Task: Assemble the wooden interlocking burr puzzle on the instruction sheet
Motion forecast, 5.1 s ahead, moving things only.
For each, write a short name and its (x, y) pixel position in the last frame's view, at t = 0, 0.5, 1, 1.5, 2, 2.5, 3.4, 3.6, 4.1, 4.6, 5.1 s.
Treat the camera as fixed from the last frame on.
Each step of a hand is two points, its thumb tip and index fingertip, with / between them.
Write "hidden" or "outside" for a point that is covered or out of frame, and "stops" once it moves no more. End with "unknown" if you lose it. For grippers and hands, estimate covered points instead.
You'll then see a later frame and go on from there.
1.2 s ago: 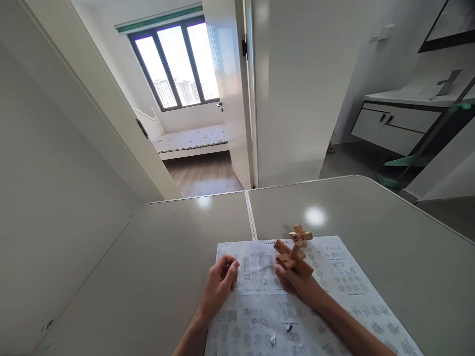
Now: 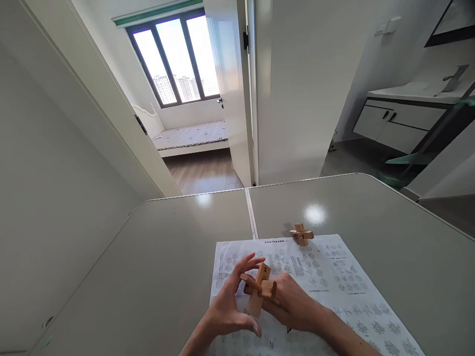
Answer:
wooden puzzle piece with cutout: (253, 284) (245, 286) (240, 279) (245, 281) (247, 281) (248, 278) (242, 276) (242, 275) (243, 278) (224, 261) (227, 254)
notched wooden puzzle piece: (266, 289) (258, 289) (254, 278) (258, 280) (260, 278) (260, 277) (259, 271) (260, 269) (257, 259) stops
slotted wooden puzzle piece: (258, 291) (252, 291) (247, 281) (253, 283) (257, 281) (256, 280) (255, 268) (256, 267) (262, 260) stops
left hand: (259, 348)/(254, 256) (268, 336)/(255, 263) (266, 302)/(249, 257) (267, 314)/(252, 257) (269, 312)/(252, 257) (270, 312)/(252, 255) (265, 298)/(268, 288) (264, 296)/(269, 289) (248, 277)/(250, 274) (223, 255)/(225, 247) (225, 257)/(229, 244)
right hand: (255, 297)/(257, 307) (257, 295)/(266, 307) (263, 264)/(268, 283) (263, 268)/(276, 284) (263, 267)/(275, 284) (264, 266)/(274, 284) (265, 263)/(274, 282) (266, 261)/(273, 279) (272, 253)/(279, 272) stops

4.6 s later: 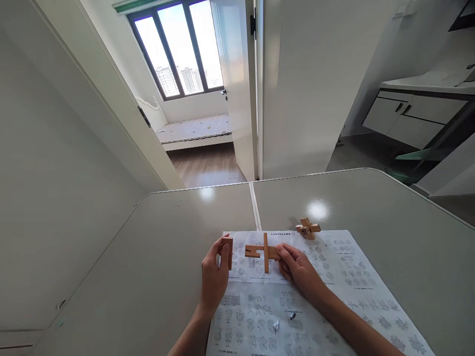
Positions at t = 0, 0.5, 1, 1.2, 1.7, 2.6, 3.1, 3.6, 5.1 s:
notched wooden puzzle piece: (261, 252) (261, 252) (261, 253) (261, 252) (259, 258) (259, 269) (260, 267) (259, 261) (259, 266)
slotted wooden puzzle piece: (266, 253) (265, 253) (265, 254) (265, 253) (264, 259) (265, 272) (268, 271) (277, 264) (274, 269)
left hand: (226, 246)/(228, 238) (229, 248)/(233, 236) (232, 250)/(236, 241) (232, 249)/(233, 240) (241, 253)/(244, 273) (247, 257)/(252, 274) (246, 256)/(250, 273) (244, 254)/(247, 271) (247, 256)/(249, 270)
right hand: (277, 245)/(284, 265) (276, 245)/(284, 264) (276, 245)/(283, 265) (277, 245)/(284, 264) (276, 251)/(282, 269) (279, 264)/(258, 255) (277, 261)/(262, 257) (276, 253)/(268, 254) (274, 261)/(265, 260)

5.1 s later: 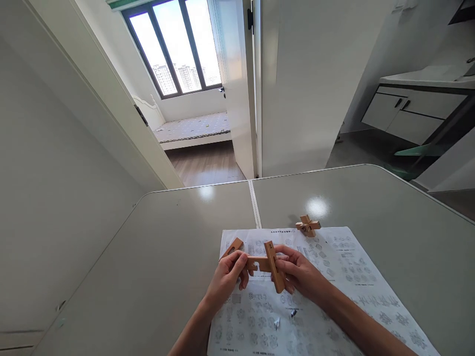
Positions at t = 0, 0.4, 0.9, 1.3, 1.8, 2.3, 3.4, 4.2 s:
wooden puzzle piece with cutout: (233, 248) (233, 248) (233, 248) (233, 248) (233, 248) (233, 248) (240, 245) (246, 244)
notched wooden puzzle piece: (259, 264) (259, 262) (259, 260) (258, 262) (255, 259) (256, 259) (252, 265) (248, 257)
slotted wooden puzzle piece: (275, 267) (278, 264) (281, 252) (273, 260) (268, 263) (268, 264) (259, 279) (253, 265)
left hand: (247, 254)/(249, 268) (247, 253)/(249, 268) (246, 253)/(249, 261) (250, 257)/(252, 262) (244, 259)/(246, 260) (244, 261)/(246, 262) (241, 257)/(244, 248) (254, 269)/(254, 249)
right hand: (274, 259)/(265, 258) (277, 256)/(269, 255) (280, 246)/(277, 248) (273, 257)/(270, 239) (272, 260)/(268, 251) (274, 261)/(269, 247) (263, 286)/(254, 259) (269, 261)/(264, 257)

